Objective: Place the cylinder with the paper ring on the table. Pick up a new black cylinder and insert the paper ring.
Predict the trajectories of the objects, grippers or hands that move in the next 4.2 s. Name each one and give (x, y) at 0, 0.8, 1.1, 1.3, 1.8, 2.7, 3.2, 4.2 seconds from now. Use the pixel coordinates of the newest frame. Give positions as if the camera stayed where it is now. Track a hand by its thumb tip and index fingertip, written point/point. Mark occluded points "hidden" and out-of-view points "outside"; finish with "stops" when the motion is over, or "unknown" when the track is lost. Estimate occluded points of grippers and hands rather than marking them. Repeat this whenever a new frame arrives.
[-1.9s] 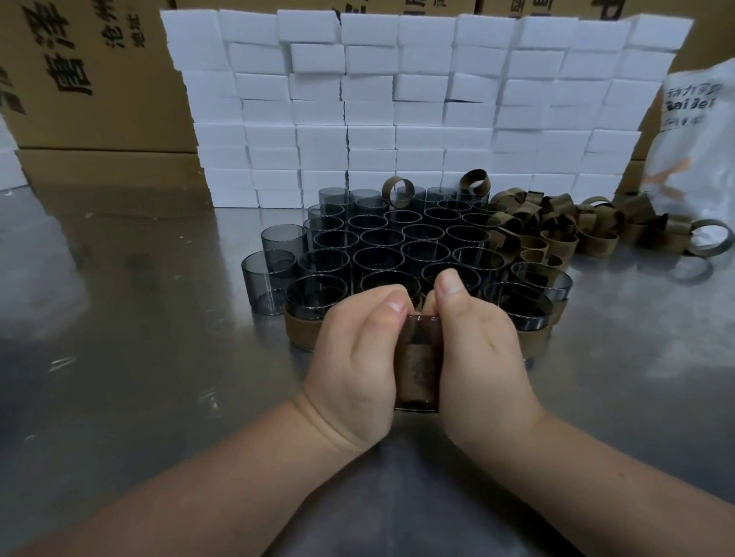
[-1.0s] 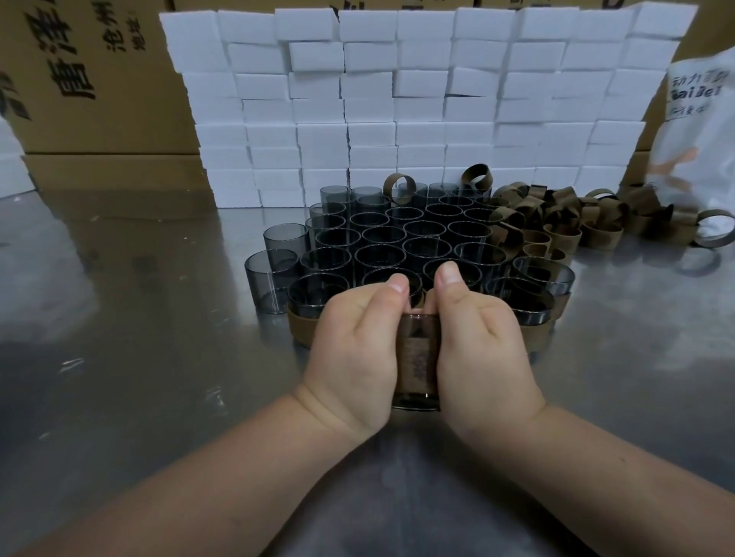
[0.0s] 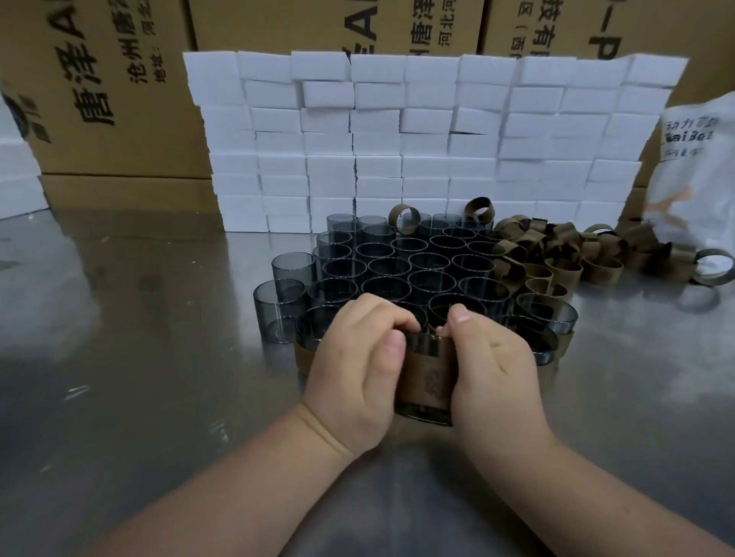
smoky glass cylinder with brown paper ring: (426, 378) (434, 352) (486, 250) (531, 233) (518, 271) (507, 278) stops
brown paper ring: (536, 277) (536, 277) hidden hidden hidden (543, 287) (538, 279) (462, 287)
left hand: (395, 317)/(417, 326) (393, 321)/(405, 322) (395, 317)/(399, 311) (399, 319)/(401, 320) (402, 324)/(403, 338) (401, 329)/(401, 344) (402, 331)/(402, 344) (380, 305)/(389, 308)
right hand: (455, 308)/(444, 356) (429, 340)/(420, 338) (482, 234)/(484, 239) (513, 215)/(523, 223) (499, 265)/(502, 270) (567, 282)/(539, 278) (539, 287)/(520, 279) (473, 284)/(483, 233)

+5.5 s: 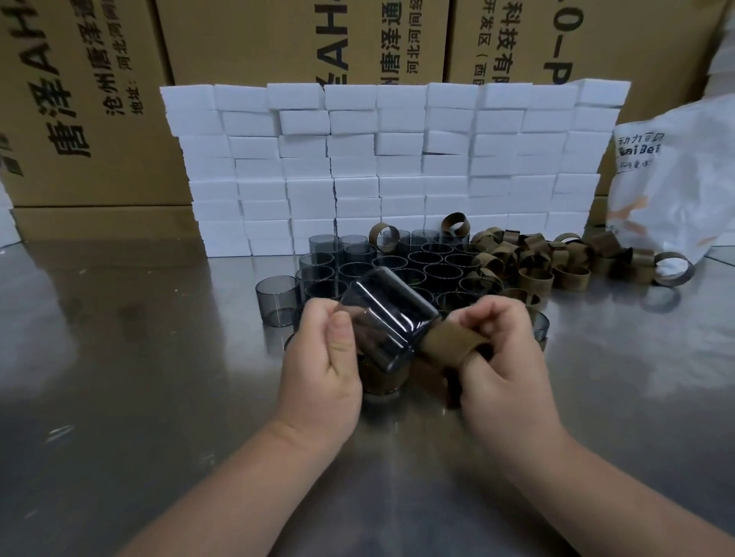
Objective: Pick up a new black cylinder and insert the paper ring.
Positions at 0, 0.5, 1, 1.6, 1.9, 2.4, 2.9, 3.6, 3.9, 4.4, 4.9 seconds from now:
smoky glass cylinder: (387, 318) (386, 318) (395, 318) (410, 309) (409, 310) (399, 297) (401, 305) (407, 303) (407, 303) (408, 306) (402, 323)
brown paper ring: (452, 356) (428, 367) (429, 373) (428, 354) (423, 337) (414, 334) (403, 318) (409, 310) (410, 309) (410, 304) (408, 317)
left hand: (344, 308)/(360, 316) (343, 312)/(356, 326) (354, 315)/(371, 313) (449, 371)/(391, 267) (413, 347)/(396, 269) (375, 330)/(367, 268) (369, 330)/(367, 275) (375, 323)/(372, 268) (374, 320)/(369, 271) (372, 314)/(370, 269) (380, 322)/(368, 270)
right hand: (450, 346)/(451, 318) (427, 354)/(409, 341) (443, 360)/(402, 343) (440, 341)/(410, 317) (423, 345)/(429, 283) (384, 403)/(416, 279) (406, 386)/(423, 280) (415, 358)/(433, 275) (415, 353)/(436, 273) (418, 351)/(439, 274) (416, 352)/(423, 298)

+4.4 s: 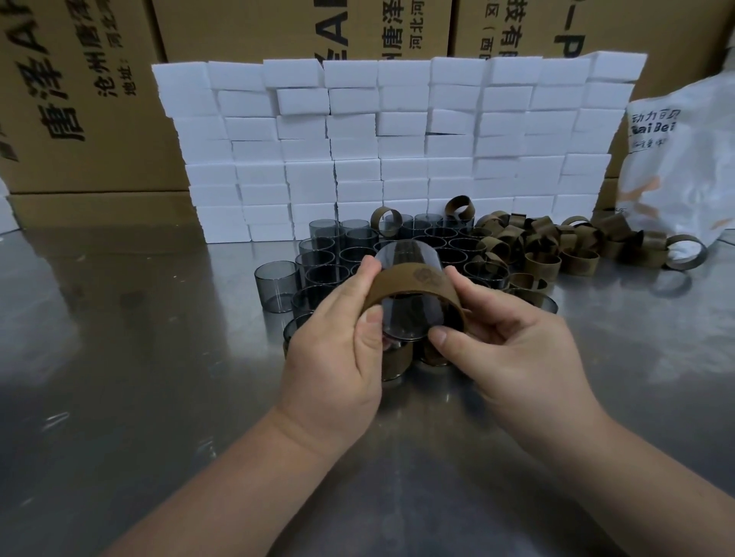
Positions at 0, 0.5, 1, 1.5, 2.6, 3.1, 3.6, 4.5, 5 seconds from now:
smoky glass cylinder: (411, 289) (405, 307) (395, 320) (419, 337) (419, 381) (425, 387) (426, 394) stops
brown paper ring: (413, 287) (412, 301) (406, 329) (428, 348) (422, 401) (426, 402) stops
left hand: (373, 297)/(371, 250) (381, 305)/(370, 252) (367, 306)/(375, 257) (399, 322)/(402, 274) (413, 370)/(428, 336) (401, 328)/(410, 375) (409, 330)/(410, 380) stops
right hand: (422, 336)/(444, 255) (420, 337)/(427, 280) (447, 319)/(429, 268) (472, 312)/(419, 280) (414, 341)/(405, 356) (463, 305)/(415, 349) (454, 311)/(434, 378) (458, 317)/(420, 377) (453, 333)/(419, 372)

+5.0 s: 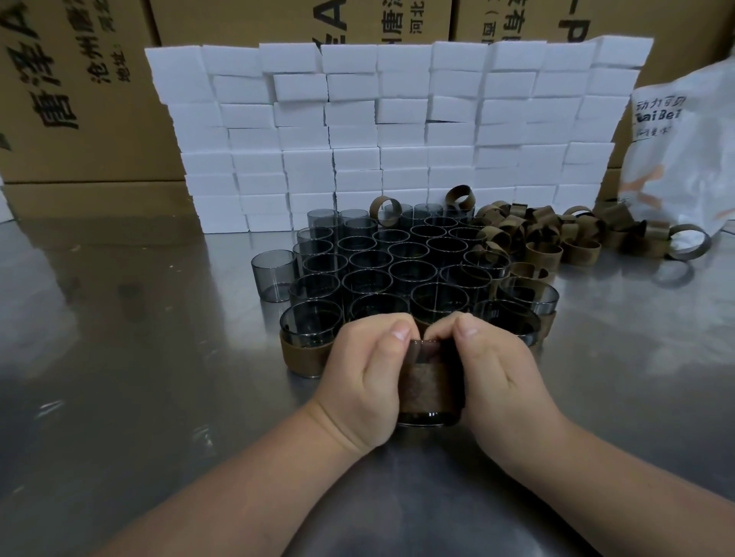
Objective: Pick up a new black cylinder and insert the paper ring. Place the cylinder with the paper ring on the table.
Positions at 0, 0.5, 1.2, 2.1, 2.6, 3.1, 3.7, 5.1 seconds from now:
smoky glass cylinder: (428, 382) (414, 382) (319, 287) (262, 309) (249, 319) stops
brown paper ring: (428, 388) (415, 390) (324, 291) (278, 313) (239, 336) stops
smoky glass cylinder: (316, 291) (316, 291) (316, 291) (316, 291) (316, 291) (314, 290) (309, 276) (310, 262)
left hand: (411, 317)/(410, 365) (398, 312)/(395, 361) (246, 251)/(289, 271) (247, 287)/(270, 294) (326, 296)/(335, 305) (342, 297)/(341, 282) (334, 295)/(314, 266) (334, 297)/(347, 271)
right hand: (452, 318)/(418, 358) (433, 318)/(407, 359) (455, 309)/(411, 287) (438, 312)/(414, 332) (430, 320)/(406, 344) (418, 332)/(398, 355) (412, 339)/(394, 360) (539, 261)/(533, 261)

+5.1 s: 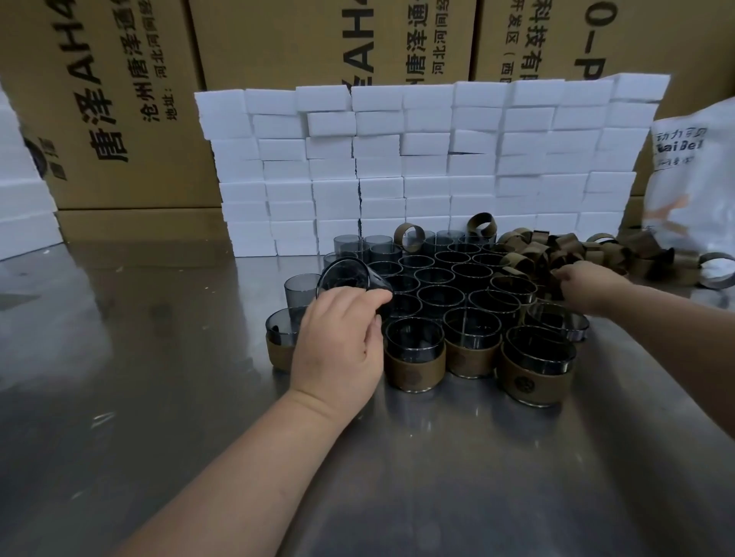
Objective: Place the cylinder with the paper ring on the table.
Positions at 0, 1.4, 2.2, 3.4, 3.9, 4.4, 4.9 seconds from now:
smoky glass cylinder: (354, 287) (351, 285) (369, 295) (433, 286) (439, 296) (429, 294) (429, 292)
brown paper ring: (565, 279) (590, 280) (480, 268) (451, 314) (450, 316) (425, 301) (416, 302)
left hand: (367, 320)/(380, 295) (368, 315)/(377, 289) (350, 287)/(347, 268) (479, 341)/(407, 245) (445, 321)/(433, 285) (399, 308)/(398, 254) (387, 303)/(401, 263)
right hand: (564, 288)/(557, 287) (586, 283)/(596, 286) (484, 269)/(489, 248) (461, 322)/(440, 268) (458, 327)/(446, 274) (420, 331)/(448, 252) (402, 362)/(443, 256)

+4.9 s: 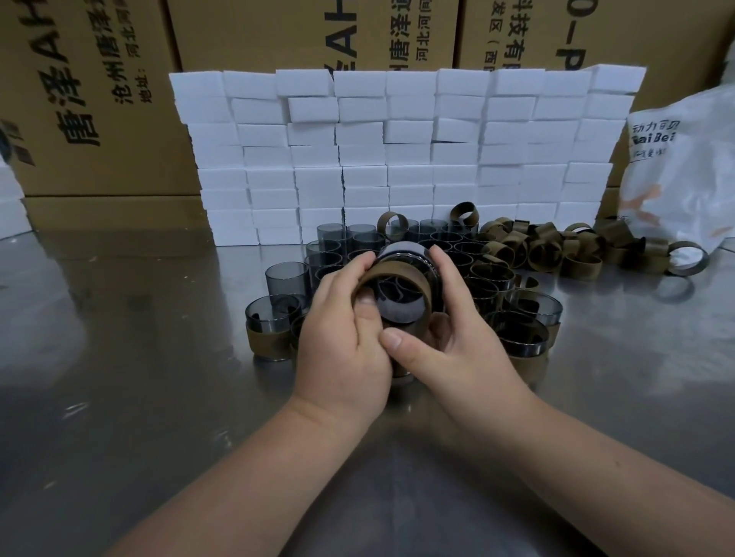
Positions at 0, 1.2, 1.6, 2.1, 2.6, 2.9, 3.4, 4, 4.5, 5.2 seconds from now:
smoky glass cylinder: (405, 276) (410, 282) (410, 290) (409, 293) (414, 283) (405, 293) (406, 305) (405, 311) (406, 317) (406, 322)
brown paper ring: (394, 287) (409, 278) (409, 274) (408, 271) (413, 275) (407, 299) (407, 329) stops
left hand: (365, 288)/(379, 248) (368, 286)/(372, 257) (373, 279)/(384, 252) (368, 273)/(379, 244) (371, 279)/(365, 232) (361, 305)/(388, 248) (368, 286)/(394, 252) (376, 291)/(394, 276) (381, 288)/(392, 295) (382, 286)/(387, 309)
right hand: (377, 345)/(419, 240) (401, 328)/(445, 238) (412, 321)/(436, 249) (413, 323)/(428, 254) (404, 341)/(448, 241) (409, 353)/(421, 245) (440, 339)/(435, 240) (439, 337)/(420, 248) (433, 329)/(411, 260) (439, 316)/(404, 271)

